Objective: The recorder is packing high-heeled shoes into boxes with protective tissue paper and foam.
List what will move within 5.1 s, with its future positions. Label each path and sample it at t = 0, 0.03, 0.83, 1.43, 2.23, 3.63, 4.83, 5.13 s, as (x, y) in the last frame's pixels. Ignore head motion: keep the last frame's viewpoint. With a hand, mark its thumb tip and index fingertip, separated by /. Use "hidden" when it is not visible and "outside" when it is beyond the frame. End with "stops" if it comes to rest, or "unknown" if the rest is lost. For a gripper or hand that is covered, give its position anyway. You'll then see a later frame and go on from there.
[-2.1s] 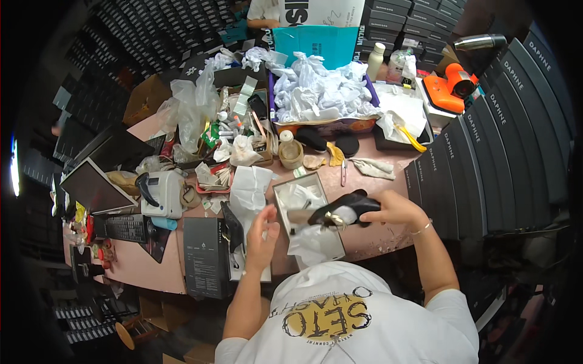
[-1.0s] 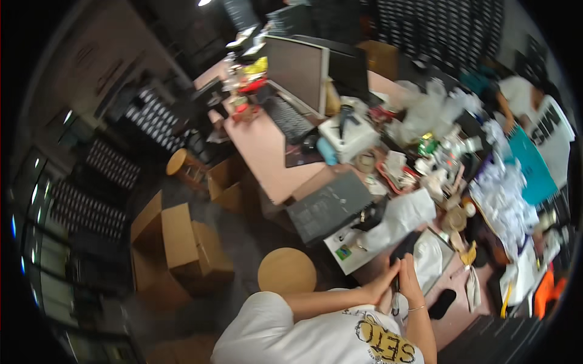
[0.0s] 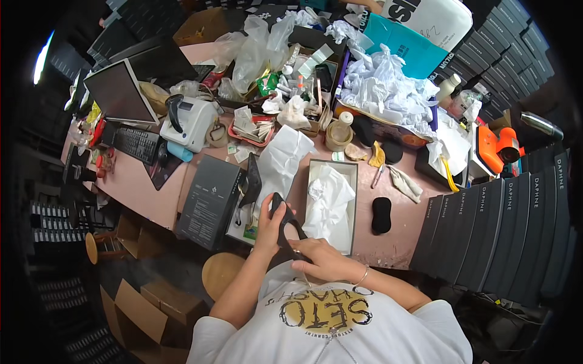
black pointed high-heeled shoe: (287, 232) (290, 230) (296, 215) (300, 208) (317, 208) (272, 176) (305, 173) (311, 172)
black foam sponge: (382, 215) (382, 215) (382, 215) (382, 215) (382, 215) (305, 240) (379, 219) (314, 230)
crumpled white tissue wad: (330, 188) (330, 188) (327, 180) (332, 195) (317, 199) hidden hidden hidden
left hand: (283, 207)/(276, 196) (288, 210)/(278, 199) (297, 226)/(315, 229) (302, 216)/(316, 219) (321, 219)/(333, 224) (279, 178)/(288, 166) (285, 187)/(307, 197) (293, 186)/(313, 199)
right hand: (291, 263)/(293, 246) (295, 267)/(297, 248) (318, 204)/(314, 191) (326, 218)/(330, 200) (320, 197)/(329, 177) (315, 260)/(305, 243) (373, 227)/(380, 206) (313, 251)/(307, 236)

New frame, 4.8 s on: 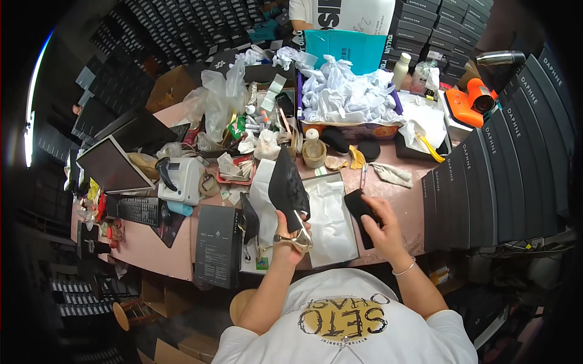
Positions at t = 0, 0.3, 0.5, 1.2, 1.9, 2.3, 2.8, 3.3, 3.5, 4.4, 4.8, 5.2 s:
black pointed high-heeled shoe: (290, 196) (295, 192) (293, 189) (331, 207) stops
black pointed high-heeled shoe: (250, 223) (250, 223) (250, 223) (255, 220) (268, 214) (267, 197) (277, 190) (280, 185) (282, 185) (295, 185) (315, 181) (323, 186)
black foam sponge: (361, 213) (308, 242) (336, 243) (331, 239) (322, 236) (294, 233) (324, 237) (309, 264) (377, 197) (372, 196) (376, 214) (376, 214)
off-white wiping cloth: (393, 175) (393, 175) (393, 175) (393, 175) (393, 175) (393, 175) (393, 175) (393, 175) (393, 175) (393, 175) (402, 177) (369, 197)
left hand: (275, 212)/(297, 216) (281, 209)/(303, 215) (278, 205)/(301, 212) (265, 238)/(257, 239) (280, 224)/(282, 217) (274, 207)/(284, 207) (264, 207)/(282, 195) (273, 215)/(283, 197) (274, 213)/(284, 196) (289, 212)/(305, 198) (300, 204)/(318, 196) (305, 212)/(328, 203)
right hand: (360, 222)/(359, 201) (315, 261)/(305, 249) (350, 247)/(337, 236) (334, 241)/(326, 229) (326, 237)/(320, 224) (303, 250)/(292, 238) (334, 250)/(324, 237) (326, 273)/(311, 264) (379, 197)/(377, 186) (376, 201)/(374, 190) (376, 176)/(375, 167) (372, 196)/(369, 193)

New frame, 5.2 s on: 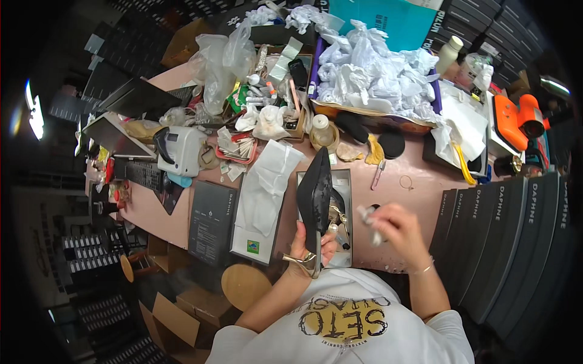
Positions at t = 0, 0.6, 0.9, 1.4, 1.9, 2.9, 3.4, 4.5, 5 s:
black pointed high-heeled shoe: (315, 202) (301, 223) (295, 223) (287, 214) (266, 200) (246, 210) (264, 204) (276, 229) (339, 265)
off-white wiping cloth: (371, 221) (305, 268) (299, 270) (291, 265) (284, 282) (305, 268) (303, 260) (393, 180) (393, 180)
white protective shoe bag: (267, 187) (267, 187) (267, 187) (267, 187) (267, 187) (267, 187) (267, 187) (267, 187) (286, 180)
left hand: (293, 221)/(323, 214) (277, 241)/(311, 241) (275, 239)/(306, 241) (266, 236)/(298, 232) (251, 215)/(275, 218) (247, 217)/(261, 214) (264, 222)/(275, 219) (269, 234)/(283, 230) (310, 143)/(303, 140)
right hand: (375, 220)/(373, 214) (311, 284)/(299, 276) (305, 291)/(293, 282) (300, 285)/(287, 278) (298, 298)/(283, 290) (305, 289)/(293, 278) (303, 287)/(293, 278) (305, 261)/(305, 235) (335, 296)/(334, 270)

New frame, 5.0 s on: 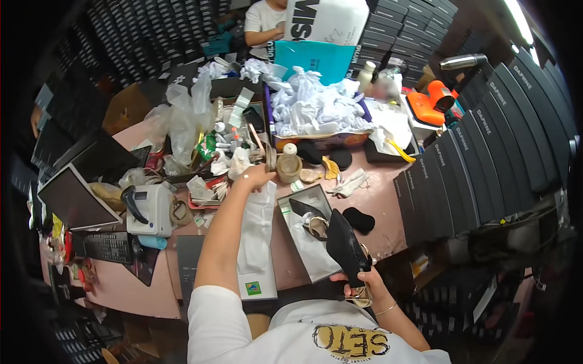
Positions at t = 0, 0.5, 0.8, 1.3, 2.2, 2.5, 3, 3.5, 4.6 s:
black pointed high-heeled shoe: (312, 219) (312, 219) (312, 219) (312, 219) (312, 219) (312, 219) (303, 220) (220, 229) (294, 220)
black pointed high-heeled shoe: (348, 250) (393, 267) (406, 302) (379, 317) hidden hidden hidden hidden hidden
white protective shoe bag: (258, 218) (372, 269) (405, 314) (436, 347) (298, 278) (338, 268) (386, 236) (301, 240) hidden
white protective shoe bag: (314, 250) (314, 250) (314, 250) (314, 250) (314, 250) (314, 250) (314, 250) (247, 244) (282, 235)
left hand: (273, 176)/(264, 177) (285, 240)/(268, 245) (324, 292)/(327, 285) (360, 338)/(372, 326) (280, 267)/(282, 253) (338, 296)/(325, 274) (312, 236)/(309, 237) (226, 260)/(224, 252) (294, 260)/(290, 254)
right hand: (361, 273)/(344, 259) (405, 277)/(397, 281) (423, 307)/(411, 312) (385, 317)/(379, 307) (330, 275)/(315, 258) (365, 275)/(343, 255) (384, 252)/(379, 236) (303, 261)/(301, 235) (299, 258)/(305, 218)

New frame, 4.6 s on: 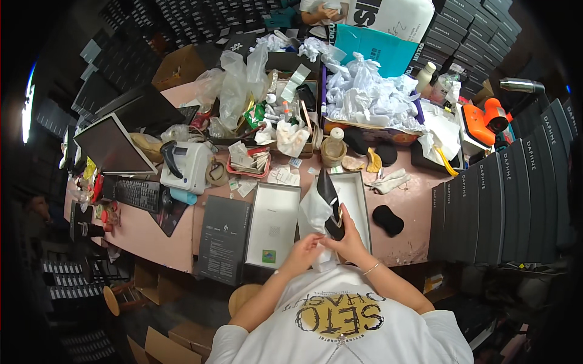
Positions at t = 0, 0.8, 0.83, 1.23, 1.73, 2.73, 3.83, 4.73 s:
black pointed high-heeled shoe: (330, 205) (320, 232) (320, 231) (349, 210) (329, 234) hidden hidden hidden
white protective shoe bag: (314, 217) (309, 245) (306, 244) (244, 195) (305, 205) (366, 218) (405, 253) (346, 215)
left hand: (318, 244)/(316, 237) (300, 225)/(300, 225) (300, 228)/(297, 230) (274, 206)/(268, 202) (310, 228)/(311, 217) (347, 257)/(327, 221) (371, 236)/(375, 218) (301, 243)/(295, 234)
right hand: (323, 243)/(341, 206) (338, 254)/(331, 229) (337, 253)/(331, 229) (363, 232)/(350, 220) (331, 220)/(325, 220) (350, 219)/(336, 214) (416, 257)/(407, 245) (355, 214)/(356, 198)

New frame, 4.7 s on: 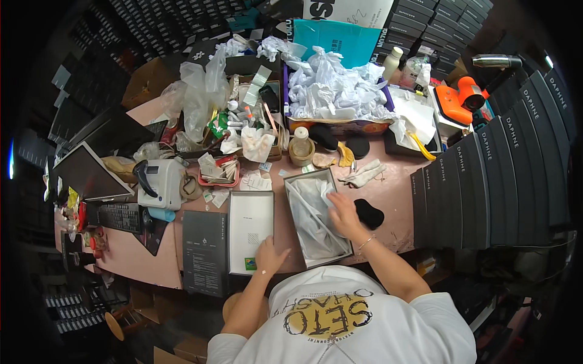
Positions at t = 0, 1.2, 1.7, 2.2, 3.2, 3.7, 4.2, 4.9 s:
dark gray shoebox base: (318, 217) (341, 209) hidden hidden hidden hidden hidden hidden
dark gray shoebox lid: (251, 232) (331, 194) hidden hidden hidden hidden hidden hidden
dark gray shoebox base: (205, 252) (205, 252) (205, 252) (205, 252) (269, 247) (314, 228) (319, 219) (319, 219)
dark gray shoebox lid: hidden hidden hidden hidden (281, 219) (311, 220) (303, 219) (254, 232)
left hand: (281, 247)/(274, 238) (303, 222)/(320, 212) unknown
right hand: (330, 211)/(329, 195) (351, 259)/(374, 205) unknown

